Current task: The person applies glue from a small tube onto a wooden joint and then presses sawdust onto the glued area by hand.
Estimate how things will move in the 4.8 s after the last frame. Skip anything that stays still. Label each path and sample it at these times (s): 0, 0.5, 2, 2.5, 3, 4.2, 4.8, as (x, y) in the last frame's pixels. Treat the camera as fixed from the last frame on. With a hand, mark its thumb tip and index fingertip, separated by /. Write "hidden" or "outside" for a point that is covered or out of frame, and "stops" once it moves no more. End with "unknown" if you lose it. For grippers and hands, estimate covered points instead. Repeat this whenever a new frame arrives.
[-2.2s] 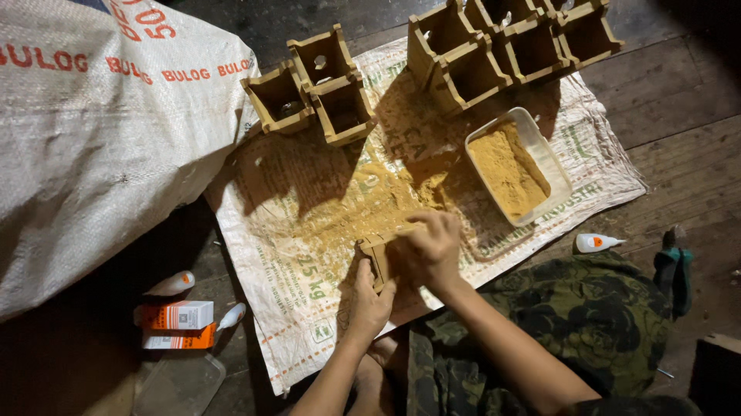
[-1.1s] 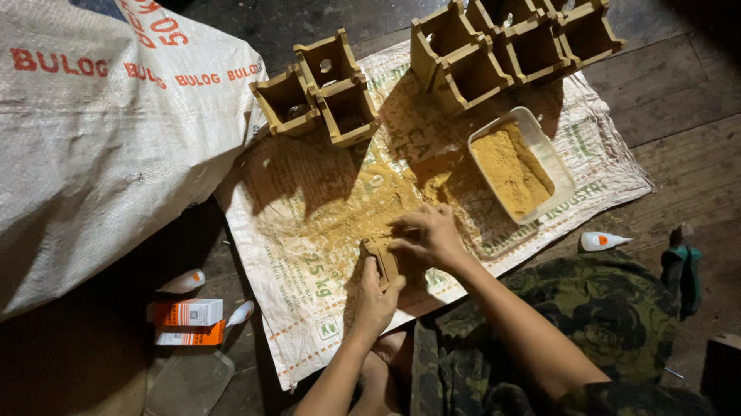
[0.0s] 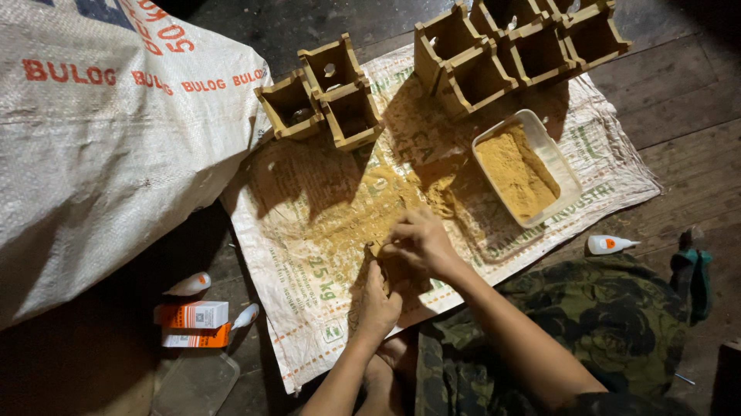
left hand: (397, 291)/(382, 264) (396, 295)/(380, 261) (399, 291)/(390, 263) (416, 278)/(385, 257) (404, 283)/(381, 258) (401, 290)/(390, 267) (409, 281)/(388, 262)
right hand: (388, 252)/(394, 244) (379, 246)/(383, 237) (401, 272)/(398, 252) (418, 267)/(411, 246) (405, 281)/(396, 266) (407, 262)/(407, 252) (458, 223)/(459, 222)

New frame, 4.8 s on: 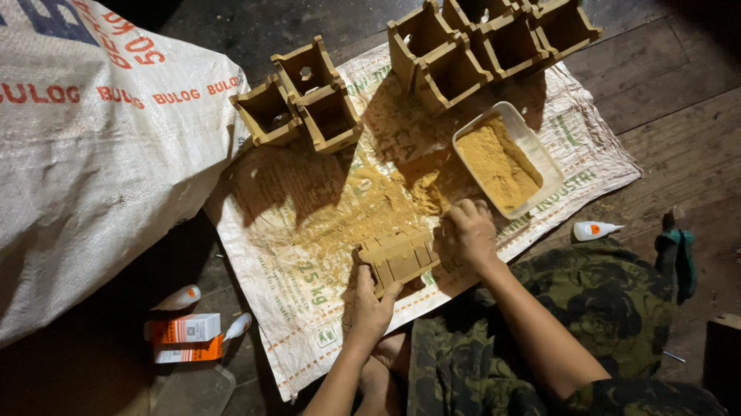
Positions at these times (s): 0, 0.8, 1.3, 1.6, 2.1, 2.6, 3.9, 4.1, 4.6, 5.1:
right hand: (447, 220)/(448, 219) (434, 209)/(435, 208) (427, 233)/(426, 228) (423, 234)/(425, 229) (437, 216)/(439, 216) (423, 232)/(424, 227) (422, 231)/(425, 229) (416, 236)/(421, 227) (436, 208)/(433, 199) (414, 229)/(417, 225)

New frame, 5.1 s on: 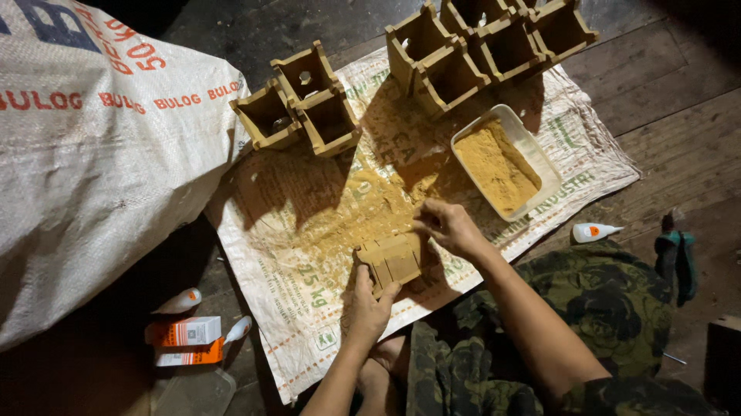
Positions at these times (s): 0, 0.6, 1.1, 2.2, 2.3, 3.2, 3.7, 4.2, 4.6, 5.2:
left hand: (396, 281)/(381, 269) (397, 283)/(385, 269) (400, 282)/(369, 263) (401, 280)/(364, 260) (402, 280)/(365, 260) (402, 283)/(375, 258) (397, 288)/(379, 264) (404, 285)/(378, 268) (404, 285)/(385, 271) (390, 293)/(378, 266)
right hand: (413, 232)/(416, 228) (428, 207)/(431, 209) (404, 244)/(409, 233) (418, 232)/(423, 225) (411, 236)/(417, 221) (417, 222)/(420, 225) (389, 274)/(390, 252) (432, 210)/(429, 201) (427, 213)/(432, 218) (381, 278)/(380, 248)

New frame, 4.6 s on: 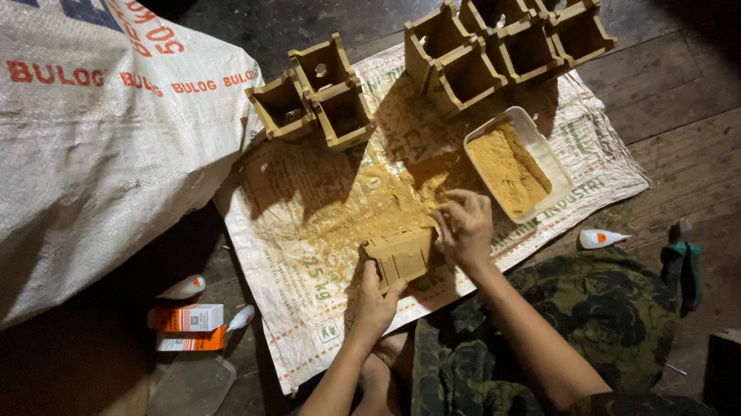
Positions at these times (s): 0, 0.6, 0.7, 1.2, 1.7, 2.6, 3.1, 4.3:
small wooden planter box: (401, 255) (394, 256) (392, 254) (394, 255) (393, 253) (399, 256) (388, 255) (385, 256)
left hand: (409, 280)/(390, 266) (395, 288)/(383, 261) (393, 290)/(381, 260) (394, 288)/(379, 255) (392, 286)/(381, 259) (409, 278)/(377, 254) (398, 279)/(390, 265) (390, 294)/(383, 257)
right hand: (435, 210)/(440, 215) (388, 271)/(388, 242) (387, 273)/(387, 245) (395, 266)/(396, 243) (388, 271)/(383, 249) (430, 220)/(433, 222) (376, 273)/(375, 250) (372, 279)/(366, 258)

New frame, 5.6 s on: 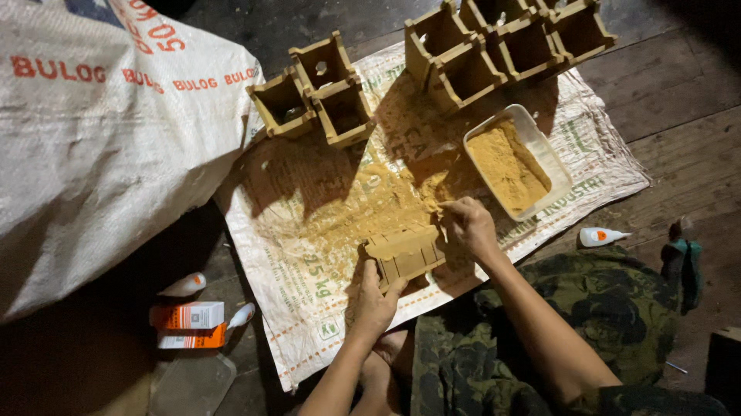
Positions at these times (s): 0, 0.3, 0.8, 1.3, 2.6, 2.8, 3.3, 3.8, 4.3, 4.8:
left hand: (409, 278)/(386, 262) (410, 276)/(381, 258) (406, 279)/(371, 258) stops
right hand: (442, 210)/(440, 205) (440, 217)/(444, 218) (431, 236)/(436, 228) (424, 235)/(428, 210) (423, 235)/(430, 227) (426, 227)/(429, 219) (448, 218)/(450, 216) (421, 231)/(423, 232) (409, 254)/(410, 238) (400, 255)/(397, 238)

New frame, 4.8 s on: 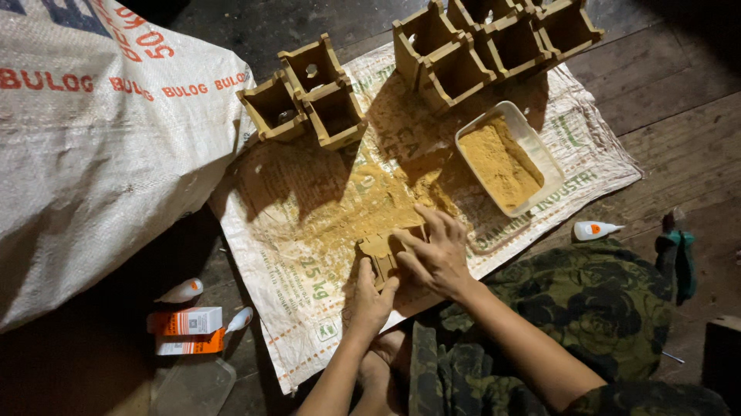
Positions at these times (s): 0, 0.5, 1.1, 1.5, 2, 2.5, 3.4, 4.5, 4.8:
small white glue bottle with orange label: (594, 230) (617, 223) (595, 222) (617, 211) (608, 198) (460, 237) (414, 251) (380, 272) (380, 274)
left hand: (400, 277)/(368, 256) (395, 275)/(383, 264) (389, 274)/(374, 268) (384, 274)/(368, 267) (392, 288)/(373, 272) (399, 288)/(381, 275) (402, 288)/(390, 279) (398, 288)/(385, 269) (397, 285)/(385, 269)
right hand: (396, 255)/(392, 238) (572, 211)/(571, 217) (578, 216)/(611, 226) (601, 207)/(618, 220) (598, 200)/(604, 198) (453, 247)/(458, 231) (422, 257)/(423, 244) (391, 276)/(387, 263) (387, 277)/(385, 264)

